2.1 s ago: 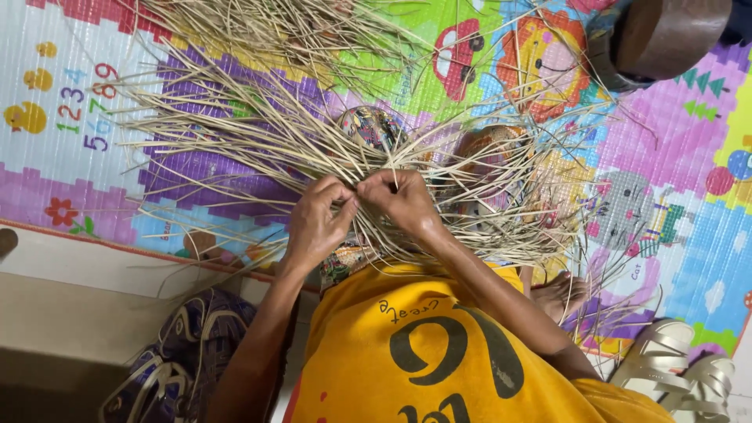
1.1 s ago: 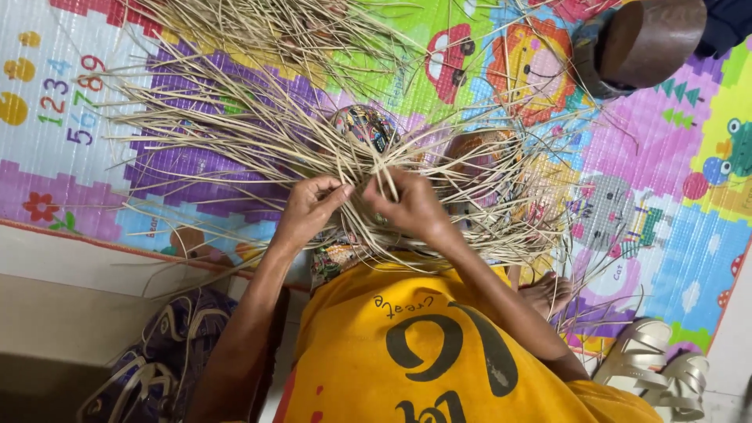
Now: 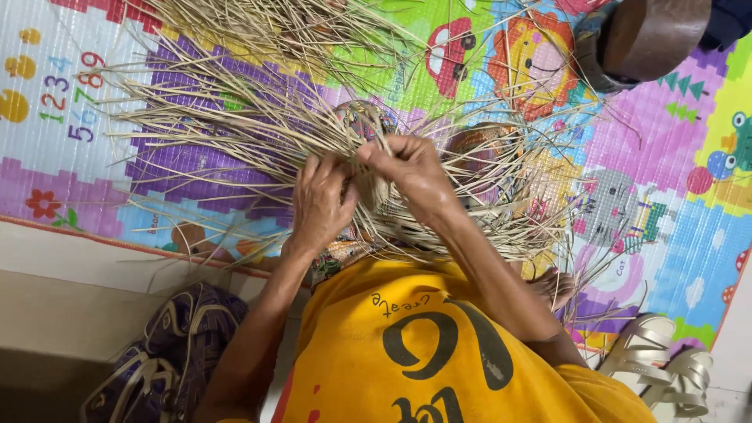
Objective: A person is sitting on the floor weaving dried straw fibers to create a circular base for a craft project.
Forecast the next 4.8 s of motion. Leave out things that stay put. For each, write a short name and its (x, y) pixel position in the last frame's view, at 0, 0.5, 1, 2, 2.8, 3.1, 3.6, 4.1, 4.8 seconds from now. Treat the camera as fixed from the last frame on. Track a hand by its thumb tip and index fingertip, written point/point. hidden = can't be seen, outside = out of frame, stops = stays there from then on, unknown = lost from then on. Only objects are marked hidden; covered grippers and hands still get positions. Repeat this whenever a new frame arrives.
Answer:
right hand: (363, 151)/(364, 160) (357, 176)/(362, 167) (371, 202)/(367, 204) (384, 174)/(394, 165) (371, 205)/(380, 210) (374, 188)/(373, 190) (386, 150)/(394, 142) (398, 178)/(405, 174) (367, 197)/(372, 197)

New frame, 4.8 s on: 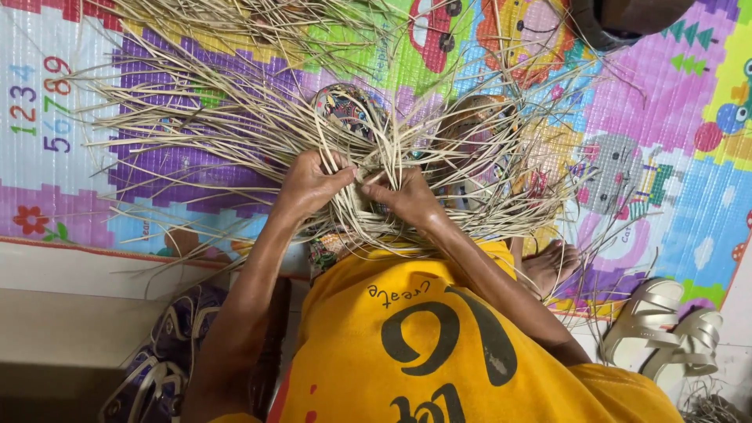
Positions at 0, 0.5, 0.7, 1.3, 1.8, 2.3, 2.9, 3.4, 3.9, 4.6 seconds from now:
woven straw base with long loose fibers: (367, 179) (369, 179) (367, 180) (359, 160) (354, 166) (359, 160) (375, 178) (364, 184) (365, 190) (343, 159)
left hand: (353, 171)/(347, 180) (357, 175)/(341, 170) (349, 171)/(341, 169) (344, 147)/(346, 149) (344, 145)/(338, 161) (347, 131)/(332, 146) (363, 157)/(355, 148) (338, 171)/(343, 172) (350, 163)/(339, 167) (202, 126)/(212, 139)
right hand: (356, 190)/(361, 189) (386, 148)/(389, 159) (362, 183)/(382, 175) (361, 138)/(371, 146) (353, 163)/(362, 178) (369, 184)/(359, 183) (389, 204)/(392, 177) outside/(733, 197) (386, 219)/(391, 187) (325, 192)/(353, 180)

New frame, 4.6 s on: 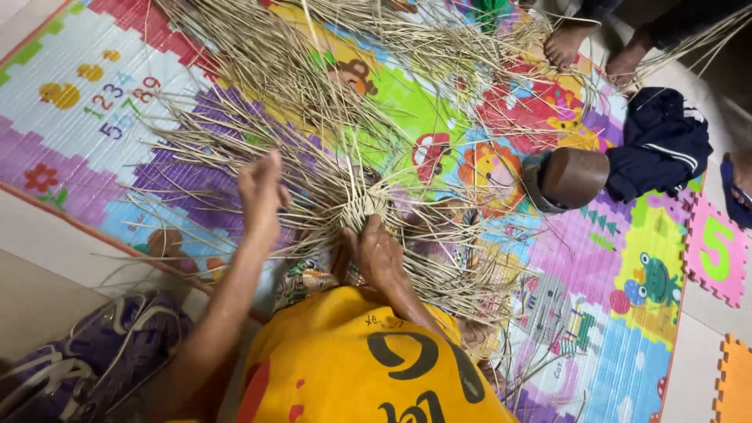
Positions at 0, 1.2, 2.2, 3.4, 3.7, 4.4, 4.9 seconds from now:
left hand: (282, 154)/(279, 167) (347, 197)/(340, 203) (356, 205)/(343, 191) (161, 135)/(155, 125) (251, 153)/(214, 141) (341, 205)/(334, 211) (354, 197)/(347, 208)
right hand: (344, 233)/(366, 231) (368, 211)/(362, 199) (368, 201)/(363, 202) (364, 199)/(363, 201) (363, 202)/(361, 198) (369, 220)/(365, 205) (369, 195)/(365, 192)

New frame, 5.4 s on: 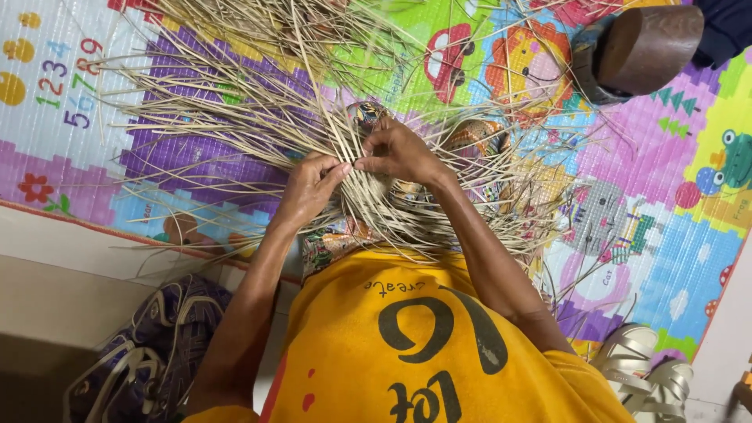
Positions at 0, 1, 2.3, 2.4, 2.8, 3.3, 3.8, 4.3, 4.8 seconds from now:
left hand: (348, 168)/(342, 178) (342, 175)/(339, 178) (353, 180)/(353, 180) (353, 179)/(352, 179) (358, 177)/(356, 177) (354, 180)/(354, 181) (356, 180)/(354, 181) (356, 180)/(353, 189) (358, 181)/(356, 190)
right hand: (361, 167)/(367, 160) (351, 160)/(346, 152) (370, 192)/(371, 195) (368, 198)/(370, 198) (354, 164)/(353, 167) (359, 181)/(361, 177) (380, 193)/(385, 187) (367, 196)/(374, 198) (372, 194)/(376, 190)

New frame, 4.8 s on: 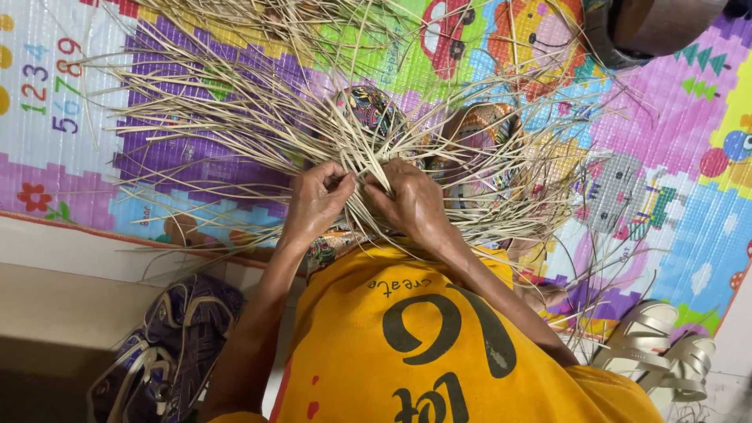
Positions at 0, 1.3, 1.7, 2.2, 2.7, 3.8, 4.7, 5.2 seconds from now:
woven straw base with long loose fibers: (364, 182) (371, 176) (368, 172) (374, 176) (377, 172) (375, 181) (378, 181) (372, 180)
left hand: (354, 177)/(352, 186) (352, 160)/(352, 177) (350, 169)/(350, 180) (352, 173)/(352, 174) (363, 163)/(357, 181) (364, 175)/(356, 188) (361, 172)/(355, 171) (364, 170)/(359, 183)
right hand: (370, 191)/(374, 186) (380, 184)/(383, 176) (365, 184)/(371, 188) (363, 159)/(373, 150) (382, 182)/(384, 183) (378, 200)/(386, 200) (361, 147)/(376, 138) (371, 197)/(376, 191)

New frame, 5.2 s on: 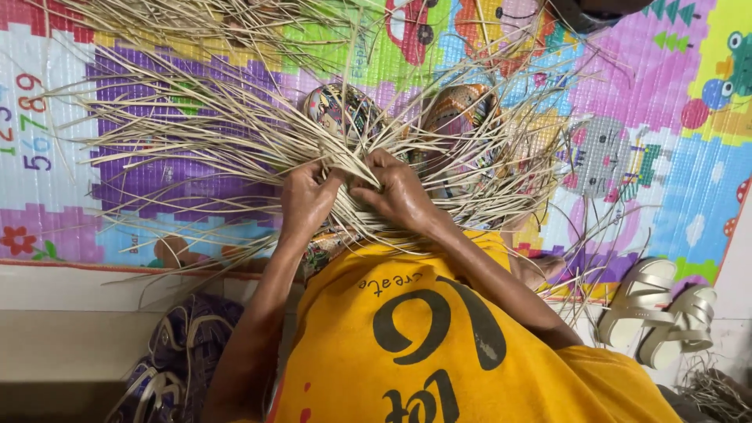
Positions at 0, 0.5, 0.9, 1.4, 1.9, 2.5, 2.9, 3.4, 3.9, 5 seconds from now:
woven straw base with long loose fibers: (353, 179) (361, 182) (364, 184) (356, 178) (366, 166) (340, 150) (340, 146) (346, 155) (351, 192) (344, 185)
left hand: (343, 170)/(341, 183) (351, 168)/(343, 188) (361, 174)/(346, 192) (343, 161)/(345, 163) (352, 151)/(341, 153) (172, 14)/(191, 16) (241, 154)/(256, 167) (313, 158)/(316, 167) (327, 200)/(326, 198) (311, 201)/(313, 190)
right hand: (354, 196)/(358, 189) (368, 199)/(372, 204) (357, 175)/(366, 174) (366, 186)/(374, 178) (339, 267)/(345, 218) (393, 215)/(388, 197) (378, 220)/(384, 201) (417, 238)/(424, 237) (359, 100)/(355, 93) (324, 28)/(316, 25)

